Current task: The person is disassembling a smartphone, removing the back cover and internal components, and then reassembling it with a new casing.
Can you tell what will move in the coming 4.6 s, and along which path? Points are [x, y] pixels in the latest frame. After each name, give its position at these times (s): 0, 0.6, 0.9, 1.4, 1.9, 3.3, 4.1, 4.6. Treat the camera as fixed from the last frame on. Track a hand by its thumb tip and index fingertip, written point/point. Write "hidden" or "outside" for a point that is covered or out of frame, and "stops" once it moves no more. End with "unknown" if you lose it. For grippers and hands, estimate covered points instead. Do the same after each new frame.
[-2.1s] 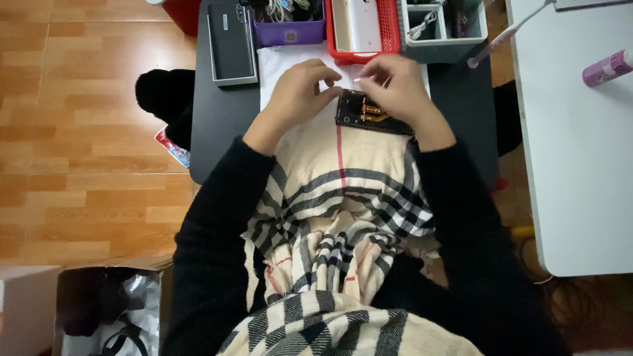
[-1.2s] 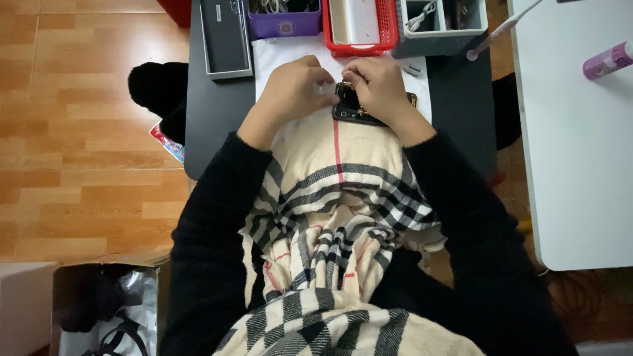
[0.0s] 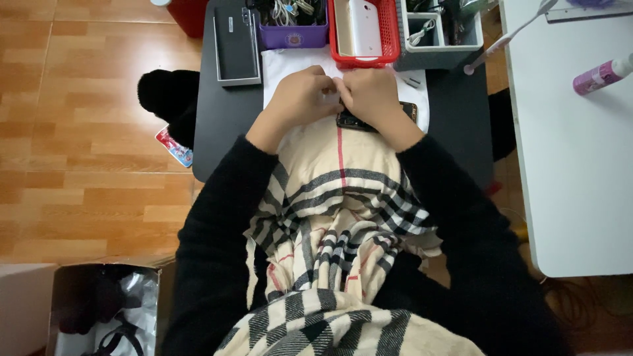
left hand: [339, 107]/[332, 97] [340, 109]/[334, 94] [341, 110]/[333, 94] [341, 111]/[332, 95] [341, 112]/[332, 94] [333, 123]/[336, 98] stops
right hand: [336, 79]/[354, 94] [390, 53]/[386, 80] [379, 80]/[384, 76] [371, 84]/[367, 84] [365, 88]/[364, 86] [350, 91]/[348, 94] [346, 92]/[343, 95] [345, 93]/[343, 97]

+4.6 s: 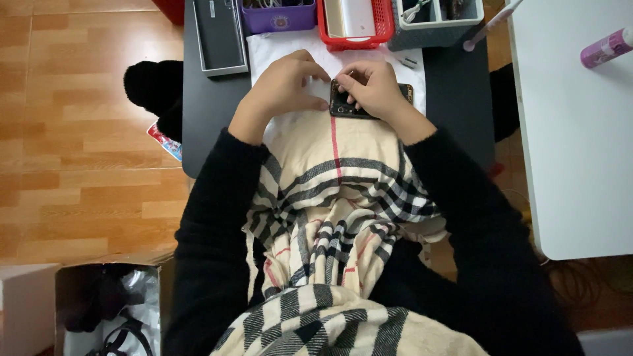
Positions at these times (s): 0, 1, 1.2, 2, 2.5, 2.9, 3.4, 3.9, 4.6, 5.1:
right hand: [337, 77]/[335, 82] [328, 81]/[323, 75] [327, 81]/[325, 72] [328, 78]/[324, 68] [330, 77]/[324, 66] [329, 81]/[325, 70] [327, 82]/[323, 76] [327, 80]/[325, 74] stops

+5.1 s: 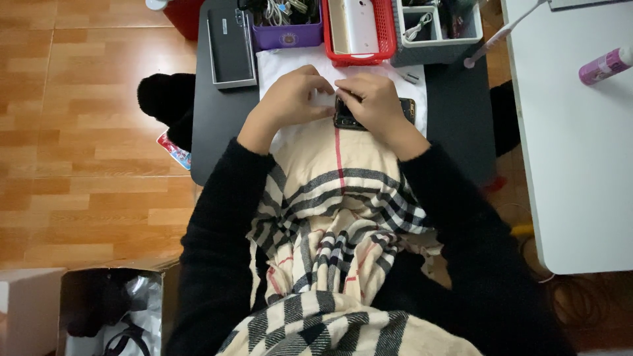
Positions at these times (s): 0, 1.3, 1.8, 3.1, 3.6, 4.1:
left hand: [332, 111]/[330, 94] [335, 111]/[331, 95] [334, 111]/[332, 96] [341, 78]/[348, 83] stops
right hand: [338, 87]/[334, 84] [370, 77]/[374, 79] [369, 77]/[374, 79] [357, 82]/[359, 78] stops

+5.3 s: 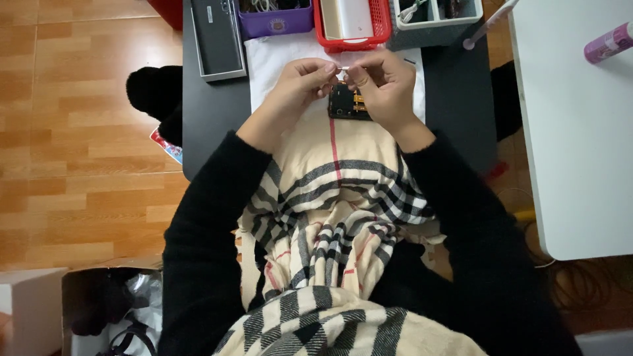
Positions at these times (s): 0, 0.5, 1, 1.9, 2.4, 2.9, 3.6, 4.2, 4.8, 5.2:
small silver metal bracket: [342, 67] [343, 69] [350, 68] [357, 90] [356, 90] [351, 91] hidden hidden hidden hidden
left hand: [335, 67]/[340, 75] [336, 64]/[340, 73] [325, 52]/[339, 65] [333, 77]/[331, 81] stops
right hand: [351, 69]/[352, 70] [345, 72]/[349, 73] [350, 68]/[355, 65] [358, 89]/[362, 90] [358, 89]/[362, 90] [353, 93]/[351, 90] [351, 92]/[341, 79] [354, 94]/[339, 77] [347, 91]/[341, 83] [348, 95]/[337, 78]

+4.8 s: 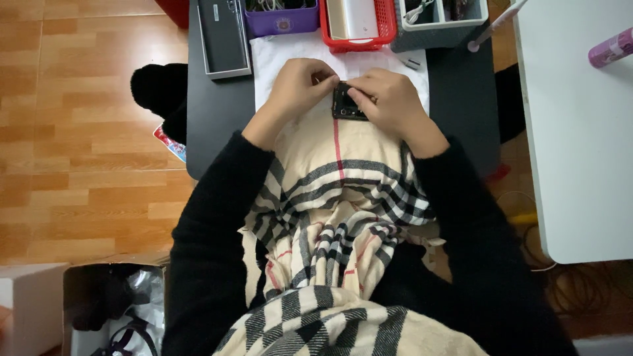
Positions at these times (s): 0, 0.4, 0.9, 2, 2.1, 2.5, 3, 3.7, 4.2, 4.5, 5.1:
thin metal connector cover plate: hidden hidden hidden hidden hidden hidden hidden hidden [368, 77] [366, 76] [360, 96]
right hand: [351, 91]/[345, 82] [352, 95]/[342, 77] [360, 95]/[345, 83] [342, 95]/[369, 101] [342, 90]/[371, 97] [372, 62]/[391, 85] [375, 63]/[379, 59] [386, 56]/[389, 68] [373, 75]/[373, 76] [373, 71]/[375, 77] [365, 93]/[369, 98]

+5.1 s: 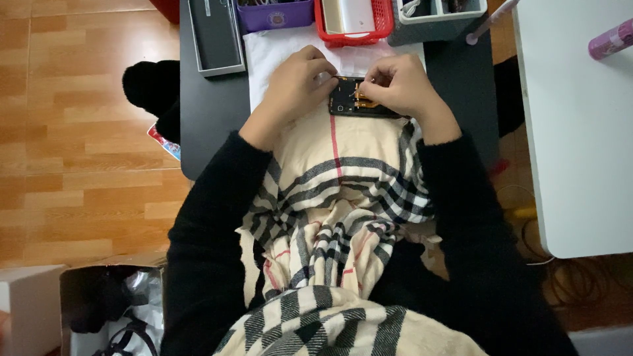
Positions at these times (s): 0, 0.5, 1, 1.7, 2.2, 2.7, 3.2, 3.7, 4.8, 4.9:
thin metal connector cover plate: [357, 90] [357, 98] [357, 102] [357, 105] [356, 105] [356, 105] [357, 105] [357, 106] hidden hidden
right hand: [362, 87]/[365, 92] [358, 96]/[365, 101] [364, 102]/[366, 106] [363, 105]/[365, 107] [362, 104]/[365, 108] [365, 105]/[367, 108] [365, 106]/[367, 108] [366, 105]/[368, 109] [357, 105]/[369, 110] [353, 101]/[379, 111]

